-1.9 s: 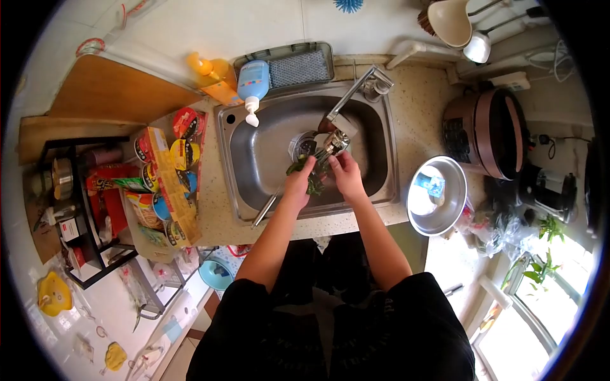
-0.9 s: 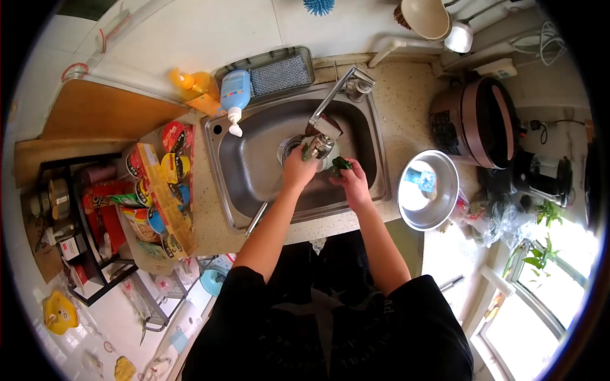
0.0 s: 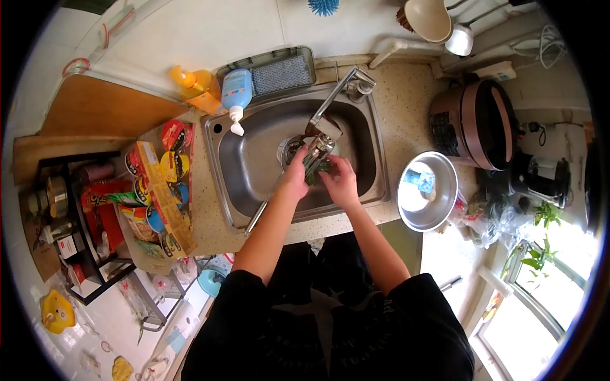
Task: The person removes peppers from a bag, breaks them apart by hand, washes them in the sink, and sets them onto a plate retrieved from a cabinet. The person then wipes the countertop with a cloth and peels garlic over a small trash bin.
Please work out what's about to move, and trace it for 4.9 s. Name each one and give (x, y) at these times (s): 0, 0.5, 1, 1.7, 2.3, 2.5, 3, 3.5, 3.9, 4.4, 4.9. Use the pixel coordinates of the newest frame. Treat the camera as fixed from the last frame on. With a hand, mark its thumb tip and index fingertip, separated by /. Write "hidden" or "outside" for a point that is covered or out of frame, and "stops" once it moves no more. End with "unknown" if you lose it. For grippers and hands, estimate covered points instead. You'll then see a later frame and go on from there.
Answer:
bunch of green peppers: (315, 168) (298, 163) (300, 168) (304, 159) (294, 156) (290, 156) (297, 161) (309, 160) (310, 164) (293, 177) (308, 193)
left hand: (301, 145)/(317, 146) (308, 159)/(306, 151) (310, 174)/(305, 156) (313, 155)/(305, 148) (292, 143)/(297, 143) (284, 143)/(289, 141) (313, 161)/(298, 141) (321, 164)/(313, 145) (322, 170)/(308, 151) (299, 188)/(288, 169) (316, 201)/(309, 179)
right hand: (325, 173)/(328, 159) (320, 170)/(321, 159) (321, 165)/(320, 161) (325, 165)/(326, 160) (307, 157)/(311, 160) (300, 157)/(305, 152) (321, 169)/(322, 165) (332, 113)/(330, 92) (332, 100)/(334, 84) (352, 188)/(354, 175) (368, 259)/(372, 251)

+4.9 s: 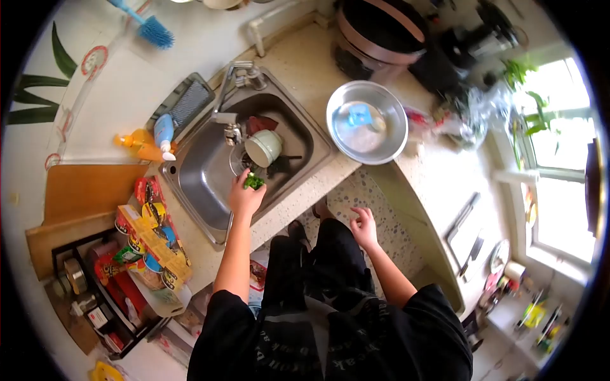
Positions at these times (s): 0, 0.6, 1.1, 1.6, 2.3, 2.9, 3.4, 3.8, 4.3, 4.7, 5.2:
bunch of green peppers: (253, 182) (361, 246) (405, 262) (394, 261) (377, 259) (338, 247) (362, 239) (406, 214) (411, 203) stops
olive cabinet door with metal backing: hidden hidden hidden hidden (402, 208) (362, 201) (360, 187) stops
left hand: (263, 185)/(248, 170) (365, 239)/(366, 226) (407, 254)/(407, 246) (400, 255)/(394, 245) (379, 255)/(377, 244) (334, 242)/(339, 231) (368, 238)/(365, 227) (408, 220)/(412, 209) (412, 210)/(415, 199) stops
right hand: (352, 219)/(353, 209) (428, 264)/(421, 252) (450, 254)/(451, 240) (421, 305)/(418, 305) (424, 229)/(429, 227) (351, 243)/(349, 231) (403, 240)/(409, 234) (420, 223)/(425, 220) (431, 212)/(436, 211) (448, 203)/(448, 202) (447, 198)/(444, 197)

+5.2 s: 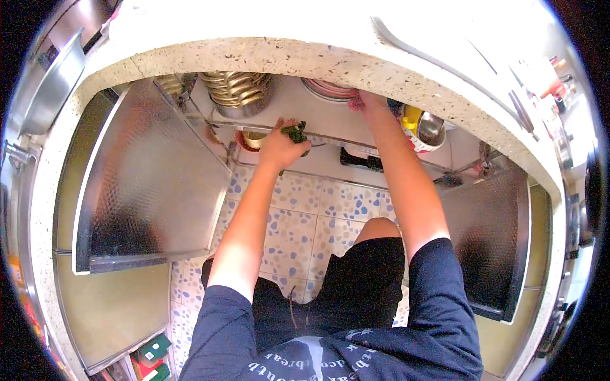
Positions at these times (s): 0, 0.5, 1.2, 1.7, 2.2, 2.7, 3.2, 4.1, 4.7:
stack of pink floral bowls: (332, 89) (332, 90) (330, 91) (330, 91) (332, 91) (339, 97) (335, 163) (248, 4) (438, 4)
right hand: (356, 74)/(354, 81) (357, 73)/(354, 77) (361, 53)/(359, 56) (357, 47)/(355, 49) (360, 51)/(356, 54) (369, 84)/(363, 83) (383, 173)/(368, 155) outside (492, 31)/(483, 33)

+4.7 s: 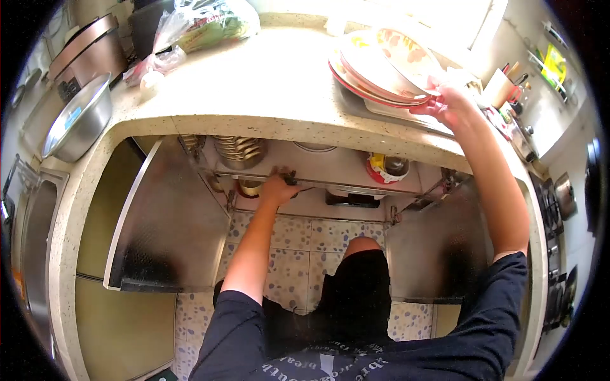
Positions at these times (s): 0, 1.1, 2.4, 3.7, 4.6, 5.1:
bunch of green peppers: (287, 178) (285, 181) (273, 191) (323, 226) (274, 34) (289, 40)
stack of pink floral bowls: (386, 69) (382, 86) stops
white plate with dark rim: (315, 147) (315, 147) (323, 170) (347, 215) (285, 28) (294, 38)
left hand: (299, 188)/(286, 168) (296, 188)/(286, 168) (289, 194)/(273, 179) (222, 229)/(233, 227) (262, 34)/(249, 41) (274, 40)/(265, 47)
right hand: (427, 79)/(423, 80) (325, 162)/(327, 164) (349, 182)/(344, 182) (411, 230)/(402, 242) (435, 100)/(431, 123) (408, 92)/(415, 109)

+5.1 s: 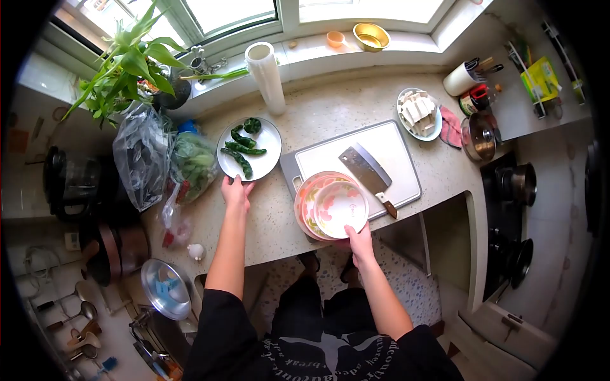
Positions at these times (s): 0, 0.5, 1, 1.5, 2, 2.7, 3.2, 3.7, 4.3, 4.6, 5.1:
stack of pink floral bowls: (332, 206) (331, 205) (332, 208) (332, 268) (312, 272) (306, 220) (299, 182) hidden hidden hidden hidden
left hand: (239, 174)/(232, 170) (259, 198)/(249, 186) (321, 221)/(297, 208) (323, 286)/(299, 277) (306, 286)/(292, 281) (297, 236)/(287, 230) (285, 189)/(280, 183) (276, 181)/(275, 174) (282, 183)/(277, 175) (286, 185)/(277, 178) (285, 280)/(266, 277)
right hand: (346, 226)/(354, 214) (349, 224)/(356, 210) (353, 225)/(358, 209) (355, 276)/(360, 255) (330, 273)/(331, 257) (320, 223)/(320, 209) (312, 170)/(312, 163) (309, 171)/(310, 162) (312, 174)/(312, 165) (313, 180)/(313, 171) (361, 250)/(360, 239)

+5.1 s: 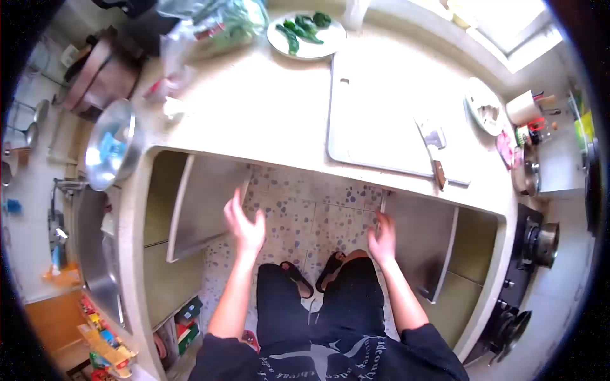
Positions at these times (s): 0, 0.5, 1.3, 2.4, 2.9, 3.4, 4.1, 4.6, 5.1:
olive cabinet door with metal backing: (422, 243) (416, 241) (383, 211) hidden hidden hidden hidden hidden hidden
olive cabinet door with metal backing: (205, 205) (206, 204) (260, 199) (362, 170) hidden hidden hidden hidden hidden
pink cleaning cloth: (506, 149) (506, 149) (506, 149) (502, 155) (385, 175) (265, 101) (267, 93) (262, 62) (264, 106)
left hand: (257, 213)/(236, 190) (177, 258)/(171, 251) (293, 234)/(290, 243) (417, 217)/(415, 212) (395, 191)/(376, 175) (219, 90)/(224, 94) (272, 110)/(269, 92) (265, 79)/(264, 59) (271, 125)/(269, 102)
right hand: (372, 229)/(378, 212) (427, 289)/(435, 285) (364, 232)/(364, 224) (501, 169)/(502, 164) (419, 214)/(416, 198) (316, 75)/(316, 79) (276, 115)/(277, 92) (270, 78)/(272, 58) (277, 128)/(277, 102)

